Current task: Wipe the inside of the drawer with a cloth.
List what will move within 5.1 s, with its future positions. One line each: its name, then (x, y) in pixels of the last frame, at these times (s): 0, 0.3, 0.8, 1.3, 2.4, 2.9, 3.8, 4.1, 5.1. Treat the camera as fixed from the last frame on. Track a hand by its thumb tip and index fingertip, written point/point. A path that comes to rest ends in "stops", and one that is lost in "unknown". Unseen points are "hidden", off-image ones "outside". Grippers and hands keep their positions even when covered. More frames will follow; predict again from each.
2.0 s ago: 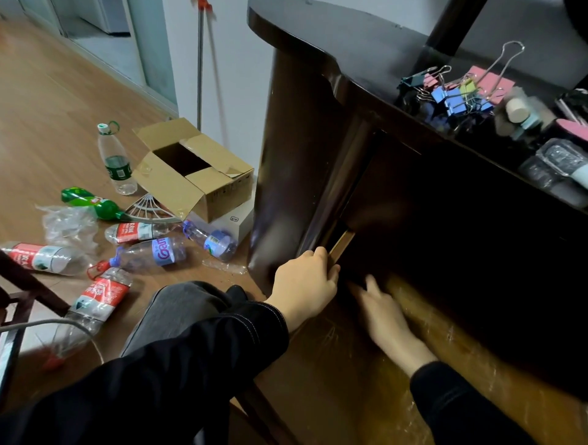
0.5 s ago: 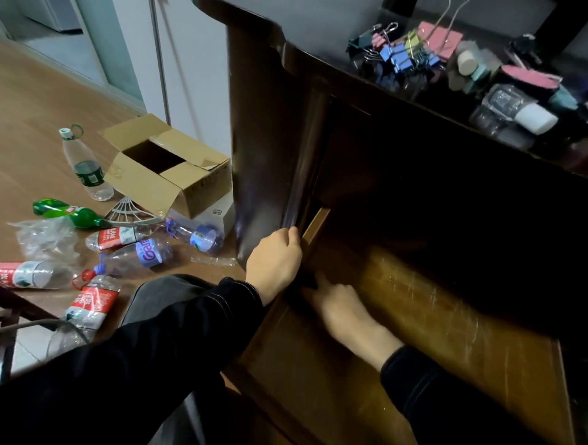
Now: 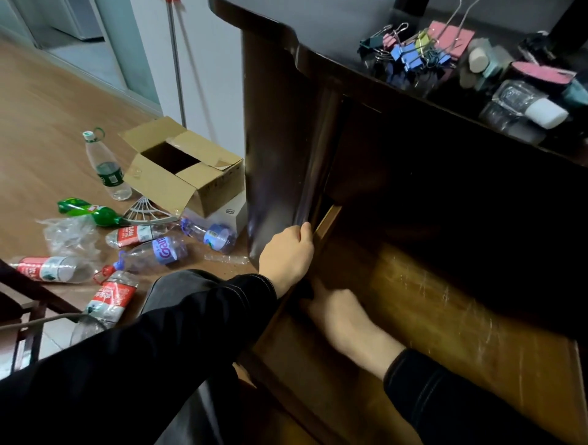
dark purple cloth: (302, 294) (318, 268) (308, 290) (297, 305) (286, 330) (296, 341) (295, 330) (281, 360) (313, 368)
left hand: (305, 220)/(308, 242) (305, 220)/(307, 245) (309, 219)/(307, 245) (309, 218)/(309, 242) (320, 221)/(308, 241) (329, 232)/(311, 239) (323, 239)/(312, 239) stops
right hand: (302, 297)/(308, 284) (326, 271)/(326, 263) (312, 289)/(315, 279) (302, 313)/(301, 302) (284, 341)/(283, 320) (311, 335)/(282, 322) (313, 326)/(289, 307) (295, 357)/(274, 347) (337, 361)/(310, 352)

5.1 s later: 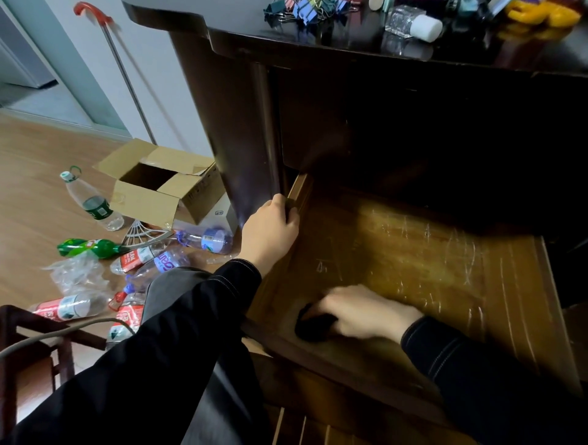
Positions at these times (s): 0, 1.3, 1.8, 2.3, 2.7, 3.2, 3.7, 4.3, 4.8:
dark purple cloth: (314, 324) (314, 280) (317, 278) (325, 262) hidden hidden hidden (357, 204) (358, 217)
right hand: (334, 312)/(309, 311) (330, 287)/(311, 266) (336, 283)/(317, 267) (336, 271)/(320, 253) (346, 220)/(341, 211) (343, 205)/(340, 196) (347, 219)/(338, 205) (360, 205)/(359, 200) (366, 223)/(357, 204)

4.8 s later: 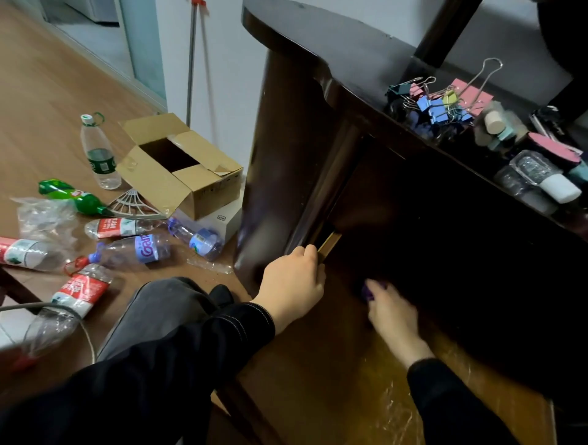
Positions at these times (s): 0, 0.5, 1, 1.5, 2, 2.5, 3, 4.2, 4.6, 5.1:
dark purple cloth: (367, 293) (368, 316) (367, 316) (376, 298) (388, 294) (376, 312) (360, 349) (353, 388) (348, 403) (322, 441)
left hand: (324, 261)/(312, 261) (324, 262)/(312, 261) (323, 262)/(312, 261) (323, 262)/(311, 262) (323, 277)/(322, 256) (332, 284)/(326, 274) (329, 284)/(322, 276) (346, 326)/(358, 317) (323, 332)/(338, 324) (329, 340)/(338, 329)
right hand: (374, 302)/(371, 279) (370, 329)/(363, 304) (371, 332)/(365, 304) (381, 310)/(381, 287) (398, 303)/(398, 298) (384, 325)/(382, 298) (371, 360)/(363, 332) (369, 384)/(346, 359) (369, 402)/(343, 381) (340, 438)/(325, 430)

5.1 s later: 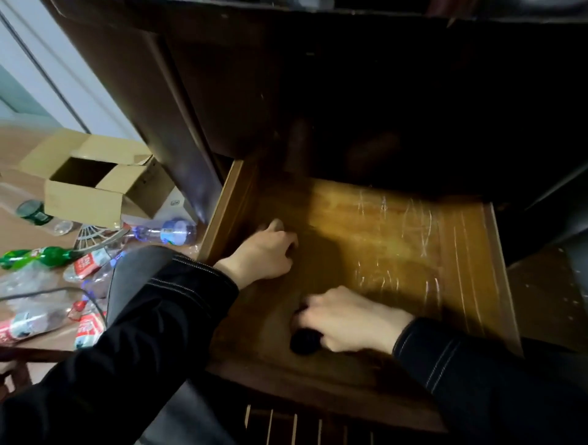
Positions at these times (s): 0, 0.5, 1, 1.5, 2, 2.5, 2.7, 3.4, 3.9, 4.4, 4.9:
dark purple cloth: (307, 339) (318, 342) (320, 318) (316, 361) (319, 369) (329, 247) (317, 257) (340, 242) (344, 261) (348, 231) (357, 205)
left hand: (286, 259)/(294, 245) (291, 259)/(295, 246) (292, 258)/(293, 247) (293, 259)/(295, 247) (292, 258)/(295, 249) (316, 221)/(308, 226) (306, 231)/(298, 220) (336, 248)/(354, 227) (336, 266)/(356, 254) (359, 247)/(362, 219) (353, 190)/(357, 183)
right hand: (321, 330)/(308, 330) (330, 333)/(312, 330) (334, 309)/(317, 314) (330, 339)/(320, 350) (327, 344)/(326, 356) (321, 256)/(319, 223) (318, 257)/(314, 227) (429, 227)/(421, 231) (433, 225)/(427, 233) (436, 222)/(432, 231) (437, 222)/(434, 236)

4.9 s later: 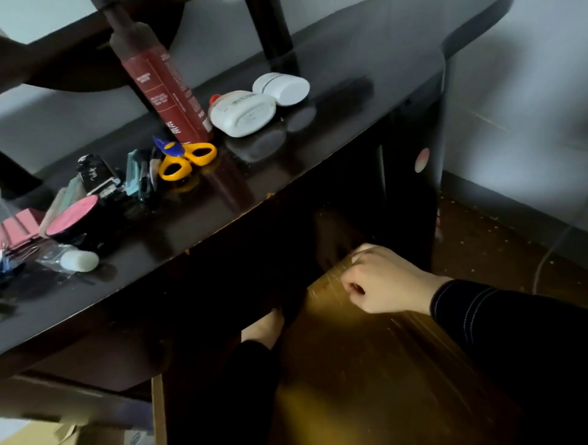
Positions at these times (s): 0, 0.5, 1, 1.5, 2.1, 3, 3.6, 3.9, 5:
dark purple cloth: (290, 307) (300, 340) (297, 309) (304, 322) (313, 340) (336, 377) (359, 402) (342, 391) (377, 432)
left hand: (277, 300)/(277, 290) (311, 360)/(308, 337) (291, 314)/(292, 290) (294, 295)/(297, 279) (314, 342)/(315, 320) (335, 386)/(331, 354) (351, 414)/(354, 376) (340, 394)/(337, 363) (373, 432)/(386, 408)

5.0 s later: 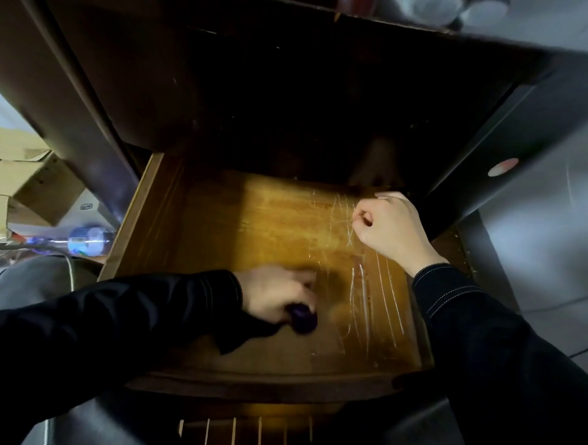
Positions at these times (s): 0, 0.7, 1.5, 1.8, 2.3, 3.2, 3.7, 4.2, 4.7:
dark purple cloth: (296, 318) (307, 341) (280, 313) (278, 328) (275, 353) (300, 319) (296, 287) (309, 270) (312, 281)
left hand: (293, 316)/(314, 310) (295, 338)/(319, 333) (275, 301)/(284, 311) unknown

